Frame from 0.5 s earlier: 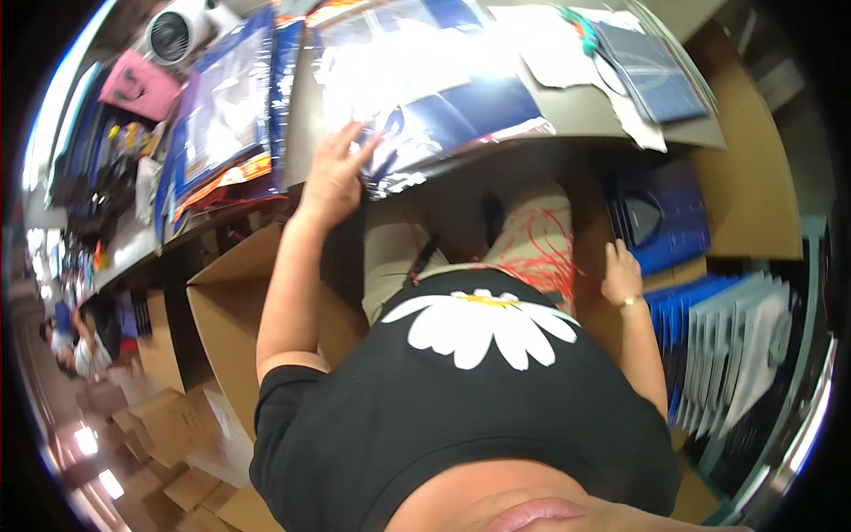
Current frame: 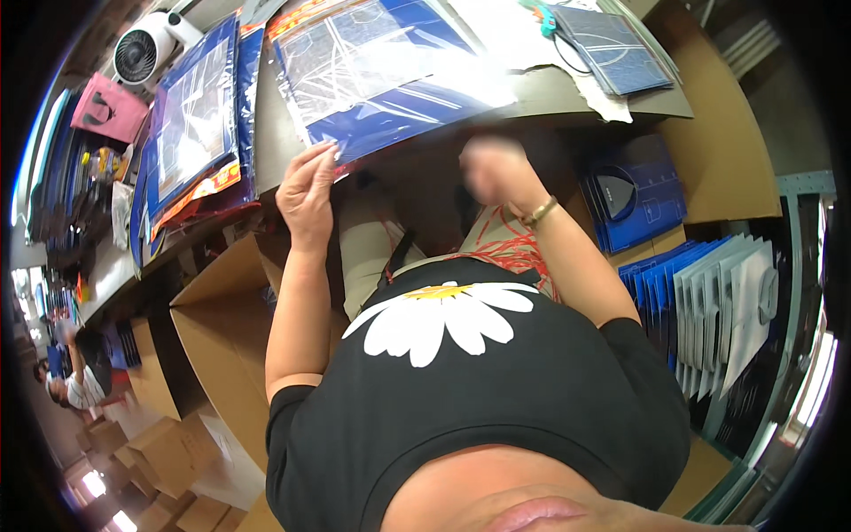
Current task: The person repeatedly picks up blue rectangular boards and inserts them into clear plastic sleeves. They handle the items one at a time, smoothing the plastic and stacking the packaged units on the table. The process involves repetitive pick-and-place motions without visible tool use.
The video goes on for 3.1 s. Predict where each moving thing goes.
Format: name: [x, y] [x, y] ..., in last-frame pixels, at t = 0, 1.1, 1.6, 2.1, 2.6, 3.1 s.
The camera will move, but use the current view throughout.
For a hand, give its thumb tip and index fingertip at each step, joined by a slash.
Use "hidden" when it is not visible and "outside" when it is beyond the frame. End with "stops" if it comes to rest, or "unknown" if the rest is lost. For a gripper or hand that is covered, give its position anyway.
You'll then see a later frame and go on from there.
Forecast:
blue board in clear plastic sleeve: [382, 73] [176, 107] [190, 109] [188, 136] stops
blue shirt-print board with handle: [637, 190] [637, 190] [643, 191] [619, 231] [573, 98] [715, 132]
left hand: [331, 159]/[334, 148] [144, 177]/[153, 157] [171, 177]/[185, 208] [487, 192]/[500, 145] [441, 116]/[435, 100] [380, 120]/[376, 113]
right hand: [473, 150]/[465, 163] [485, 160]/[487, 147] [599, 216]/[600, 209] [663, 284]/[662, 257] [673, 137]/[668, 108] [641, 114]/[620, 102]

